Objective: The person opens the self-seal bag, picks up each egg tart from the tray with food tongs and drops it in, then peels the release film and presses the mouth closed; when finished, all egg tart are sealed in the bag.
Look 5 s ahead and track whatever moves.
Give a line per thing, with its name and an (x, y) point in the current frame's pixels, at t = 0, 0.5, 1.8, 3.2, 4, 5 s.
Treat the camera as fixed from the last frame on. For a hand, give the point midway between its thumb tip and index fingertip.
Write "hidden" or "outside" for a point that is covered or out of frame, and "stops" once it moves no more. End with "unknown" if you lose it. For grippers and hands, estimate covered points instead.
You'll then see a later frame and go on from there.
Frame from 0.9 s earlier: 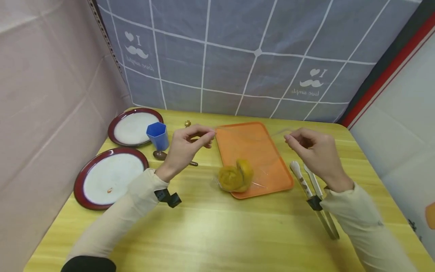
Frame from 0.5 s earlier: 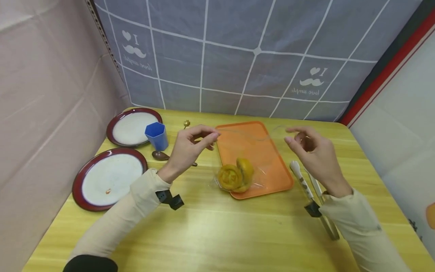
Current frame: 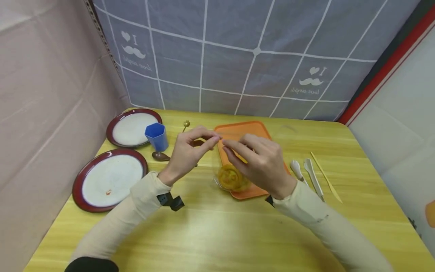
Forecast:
thin clear release film strip: (267, 135) (273, 132) (236, 125) (391, 159) hidden hidden
left hand: (218, 140) (216, 142) (210, 141) (206, 138) stops
right hand: (227, 146) (217, 138) (247, 118) (411, 142) (294, 133) (284, 137)

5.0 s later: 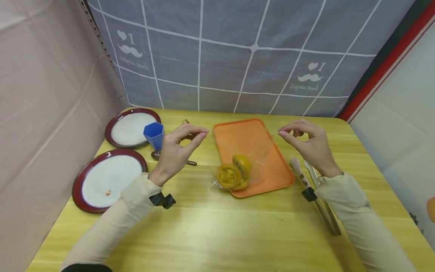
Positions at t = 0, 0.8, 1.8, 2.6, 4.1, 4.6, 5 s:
left hand: (204, 135) (205, 138) (201, 132) (201, 133) (206, 140) (209, 143) (206, 142)
right hand: (282, 133) (283, 136) (289, 136) (289, 138) (210, 145) (222, 147) (247, 145)

